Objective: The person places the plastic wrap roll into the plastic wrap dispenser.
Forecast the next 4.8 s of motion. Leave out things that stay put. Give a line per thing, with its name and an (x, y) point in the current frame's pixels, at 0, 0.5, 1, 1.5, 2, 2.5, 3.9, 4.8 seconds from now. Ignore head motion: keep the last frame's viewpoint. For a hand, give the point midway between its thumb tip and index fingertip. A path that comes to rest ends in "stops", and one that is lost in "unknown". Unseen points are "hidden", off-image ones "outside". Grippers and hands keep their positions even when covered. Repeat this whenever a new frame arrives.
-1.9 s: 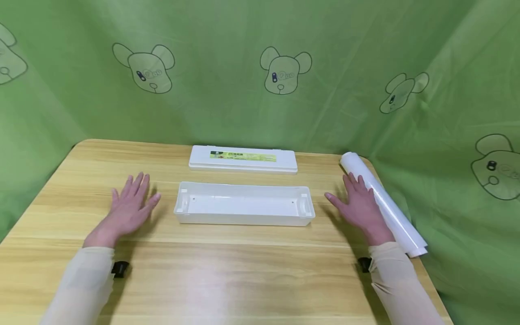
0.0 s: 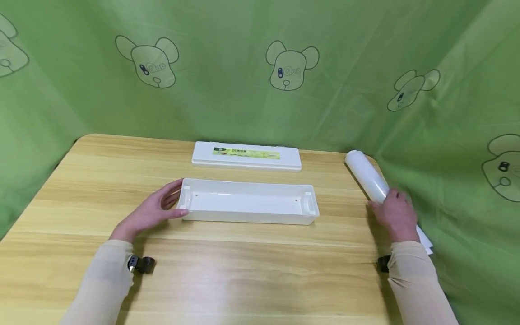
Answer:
plastic wrap roll: (388, 201) (387, 200) (386, 200) (382, 197) (376, 193) (367, 187) (345, 181) (330, 182)
right hand: (393, 196) (392, 201) (392, 200) (387, 194) (380, 190) (371, 185) (355, 181) (340, 181)

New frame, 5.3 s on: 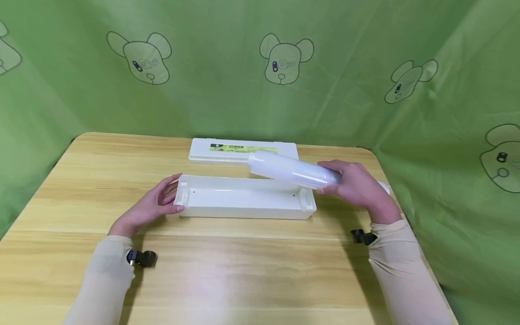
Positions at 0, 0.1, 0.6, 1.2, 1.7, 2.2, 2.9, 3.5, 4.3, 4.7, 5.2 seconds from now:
plastic wrap roll: (319, 177) (316, 177) (306, 180) (297, 182) (287, 183) (277, 184) (260, 186) (255, 187) (248, 189) stops
right hand: (330, 177) (328, 177) (317, 180) (309, 181) (300, 183) (291, 183) (277, 185) (272, 186) (265, 189) (262, 190) (262, 192)

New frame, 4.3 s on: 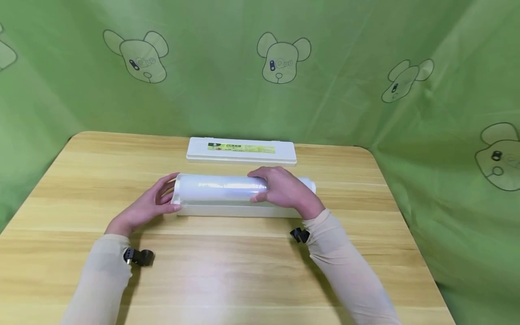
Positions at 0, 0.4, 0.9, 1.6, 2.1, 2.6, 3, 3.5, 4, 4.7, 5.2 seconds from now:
right hand: (262, 188) (259, 189) (260, 191) (260, 191) (260, 191) (259, 192) (259, 193) (266, 186) (287, 171) (311, 155) (306, 150)

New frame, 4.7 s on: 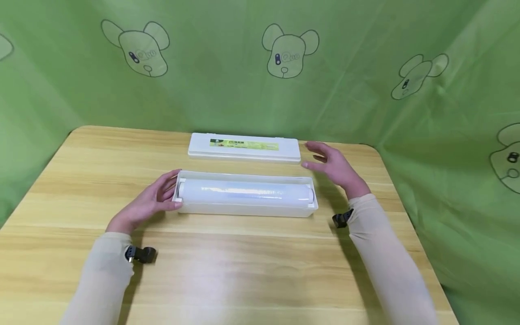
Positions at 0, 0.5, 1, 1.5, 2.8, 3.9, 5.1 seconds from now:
white dispenser lid with green label: (245, 146) (245, 146) (245, 146) (244, 147) (245, 151) (246, 154) (250, 155)
right hand: (316, 153) (311, 148) (306, 147) (302, 151) (305, 157) (313, 158) (320, 162)

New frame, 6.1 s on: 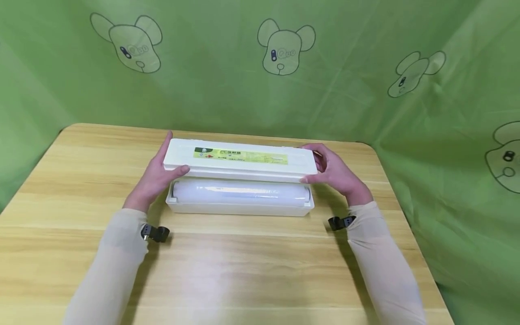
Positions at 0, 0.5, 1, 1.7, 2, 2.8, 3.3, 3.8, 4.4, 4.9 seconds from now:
white dispenser lid with green label: (241, 158) (241, 165) (241, 172) (241, 181) stops
left hand: (195, 149) (193, 159) (192, 166) (193, 176) (195, 177) (195, 182) (195, 184) (195, 184) (191, 185) (191, 186)
right hand: (314, 164) (316, 169) (315, 176) (314, 184) (314, 186) (313, 186) (315, 190) stops

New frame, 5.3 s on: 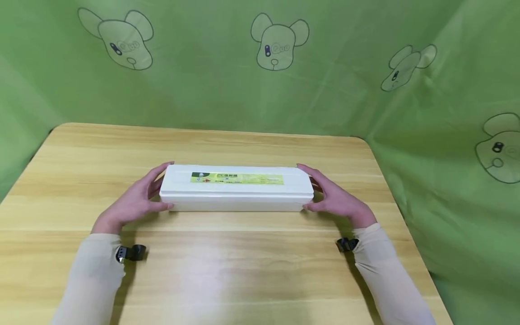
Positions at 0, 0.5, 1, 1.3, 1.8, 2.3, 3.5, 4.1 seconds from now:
left hand: (186, 184) (185, 184) (185, 183) (185, 183) (185, 184) (180, 169) (184, 174) (185, 178)

